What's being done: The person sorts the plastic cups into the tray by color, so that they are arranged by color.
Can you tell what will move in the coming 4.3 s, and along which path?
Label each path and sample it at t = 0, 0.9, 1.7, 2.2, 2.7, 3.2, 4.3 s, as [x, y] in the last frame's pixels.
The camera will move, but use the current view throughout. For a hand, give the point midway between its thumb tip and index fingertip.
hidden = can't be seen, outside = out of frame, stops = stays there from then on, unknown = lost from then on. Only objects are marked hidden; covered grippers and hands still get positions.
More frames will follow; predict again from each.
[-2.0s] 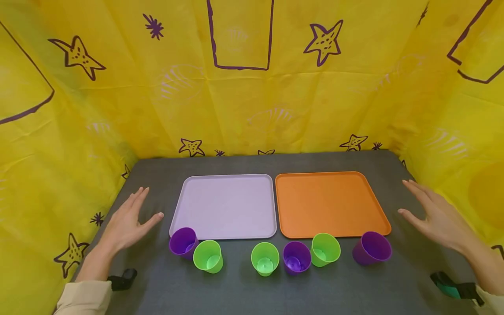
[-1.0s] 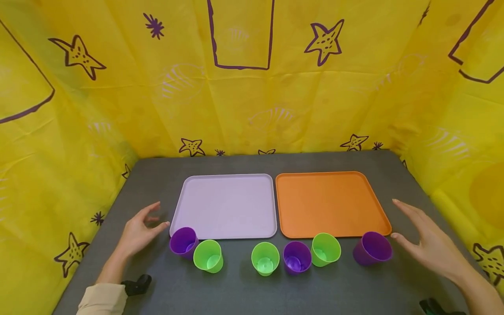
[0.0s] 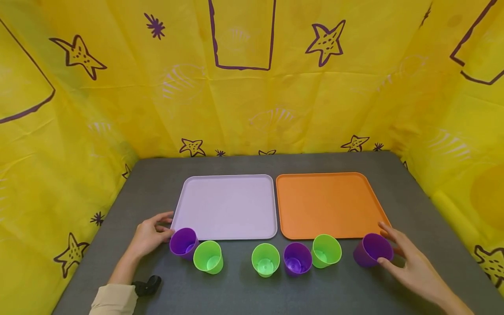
purple plastic cup: [373, 250] [373, 251] [365, 224] [343, 201] [320, 185] [291, 180] [236, 183]
right hand: [379, 245] [375, 249] [365, 223] [341, 200] [317, 184] [287, 177] [230, 180]

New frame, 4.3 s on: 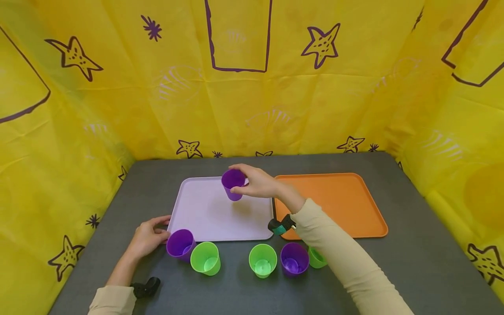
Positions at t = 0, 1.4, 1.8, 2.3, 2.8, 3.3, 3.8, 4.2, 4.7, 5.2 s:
purple plastic cup: [233, 184] [194, 198] [190, 198] stops
purple plastic cup: [181, 245] [181, 245] [181, 245] [181, 245] [181, 245] [181, 245] [180, 245] [179, 246] [176, 239] [191, 224]
right hand: [227, 181] [187, 194] [183, 193] [180, 191] [169, 199] [166, 231] [170, 248] [168, 249] [166, 242] [181, 225]

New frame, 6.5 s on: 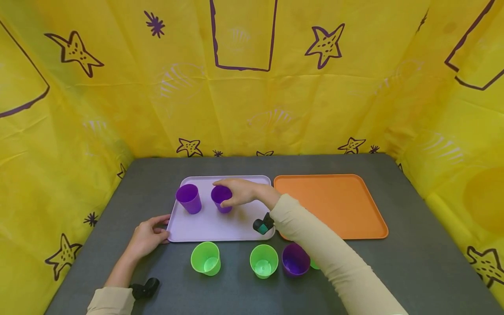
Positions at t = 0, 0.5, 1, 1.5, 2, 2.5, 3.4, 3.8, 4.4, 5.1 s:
purple plastic cup: [296, 260] [296, 260] [296, 260] [296, 260] [296, 260] [296, 260] [296, 260] [300, 260] [298, 249] [286, 219]
right hand: [213, 196] [215, 194] [216, 189] [224, 192] [239, 198] [263, 218] [290, 260] [290, 260] [290, 249] [280, 218]

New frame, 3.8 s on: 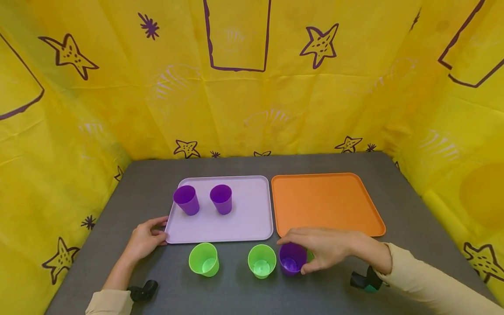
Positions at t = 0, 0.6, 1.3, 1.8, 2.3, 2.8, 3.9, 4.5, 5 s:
purple plastic cup: [293, 259] [292, 248] [280, 218] [268, 203] [259, 197] stops
right hand: [287, 260] [287, 248] [277, 217] [263, 201] [253, 193] [251, 194] [262, 185] [299, 175] [335, 180]

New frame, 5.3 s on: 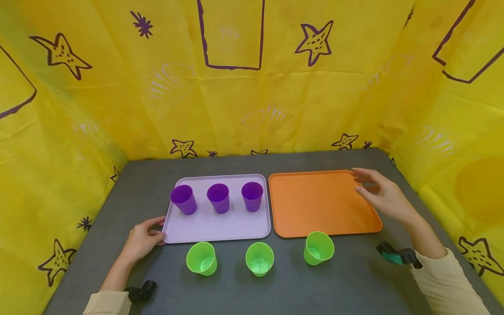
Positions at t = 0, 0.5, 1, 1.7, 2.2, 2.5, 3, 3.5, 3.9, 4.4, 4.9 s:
green plastic cup: [202, 259] [202, 259] [202, 259] [202, 259] [202, 259] [202, 259] [202, 259] [202, 259] [202, 258] [205, 239] [225, 212]
left hand: [161, 228] [161, 228] [161, 229] [157, 228] [167, 232] [179, 238] [194, 256] [199, 259] [199, 260] [203, 240] [225, 214]
right hand: [354, 182] [373, 199] [376, 211] [376, 217] stops

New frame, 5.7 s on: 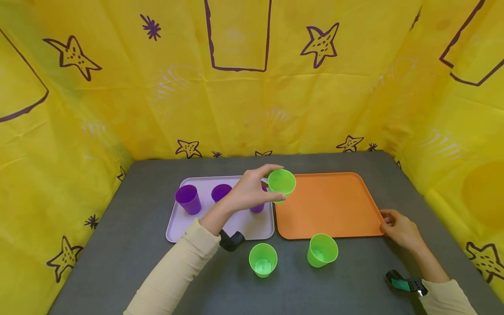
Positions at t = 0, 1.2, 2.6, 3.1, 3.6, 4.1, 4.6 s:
green plastic cup: [281, 185] [297, 195] stops
left hand: [282, 184] [299, 191] [298, 188] [283, 198] [268, 220] [262, 252] [263, 262]

